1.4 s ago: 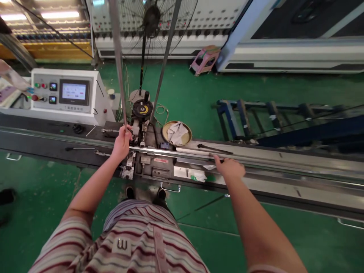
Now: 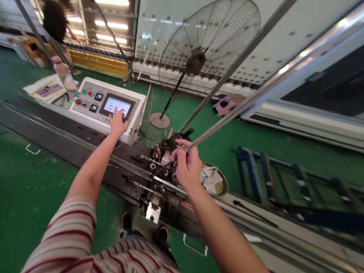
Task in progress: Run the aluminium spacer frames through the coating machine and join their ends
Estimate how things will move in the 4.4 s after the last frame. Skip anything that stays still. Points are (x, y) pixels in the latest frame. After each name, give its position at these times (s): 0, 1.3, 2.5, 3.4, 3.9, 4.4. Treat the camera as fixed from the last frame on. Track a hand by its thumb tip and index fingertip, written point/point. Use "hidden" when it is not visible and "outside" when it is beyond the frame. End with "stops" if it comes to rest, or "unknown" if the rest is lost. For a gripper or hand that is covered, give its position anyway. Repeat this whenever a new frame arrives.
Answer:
aluminium spacer frame: (191, 148) outside hidden outside hidden hidden
left hand: (126, 121)/(126, 114) outside outside outside unknown
right hand: (178, 148)/(175, 141) outside/(310, 272) unknown

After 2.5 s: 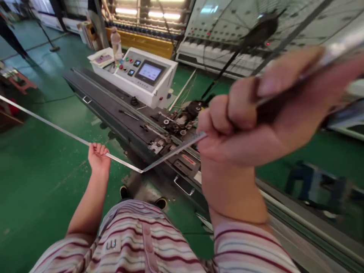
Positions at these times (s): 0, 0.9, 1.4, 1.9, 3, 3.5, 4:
aluminium spacer frame: (145, 170) (43, 121) hidden hidden (9, 143) (7, 150) (9, 150)
black-handled thin metal tool: (129, 115) (129, 115) (129, 115) (125, 116) (54, 157) (59, 165) (59, 167)
left hand: (91, 142)/(95, 147) (78, 154)/(81, 154) unknown

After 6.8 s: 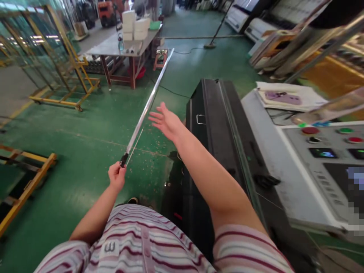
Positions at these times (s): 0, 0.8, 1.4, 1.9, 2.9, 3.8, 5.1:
aluminium spacer frame: (142, 118) (183, 192) outside hidden hidden hidden hidden
left hand: (123, 169)/(124, 173) (140, 145)/(145, 144) (260, 202)/(292, 224) unknown

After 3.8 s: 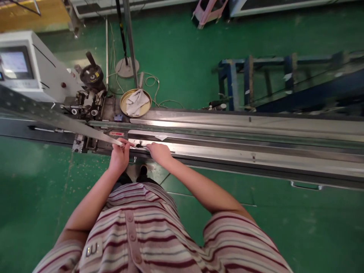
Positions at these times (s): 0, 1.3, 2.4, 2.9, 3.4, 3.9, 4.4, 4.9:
aluminium spacer frame: (128, 146) (132, 154) (144, 158) (165, 158) (161, 174) (141, 174) (166, 187) hidden
scraper with black sealant tip: (144, 146) (144, 150) (144, 151) (160, 156) (171, 164) (206, 110) (174, 178) hidden
left hand: (129, 145)/(124, 145) (130, 151)/(126, 150) (141, 151)/(136, 146) (165, 148)/(161, 144) (159, 161)/(153, 162) (125, 162)/(129, 162) (132, 150)/(140, 153) unknown
right hand: (148, 149)/(148, 150) (146, 149)/(146, 150) (146, 152)/(143, 151) (163, 162)/(158, 155) (168, 164)/(162, 154) (176, 120)/(170, 118) (173, 171)/(163, 167) unknown

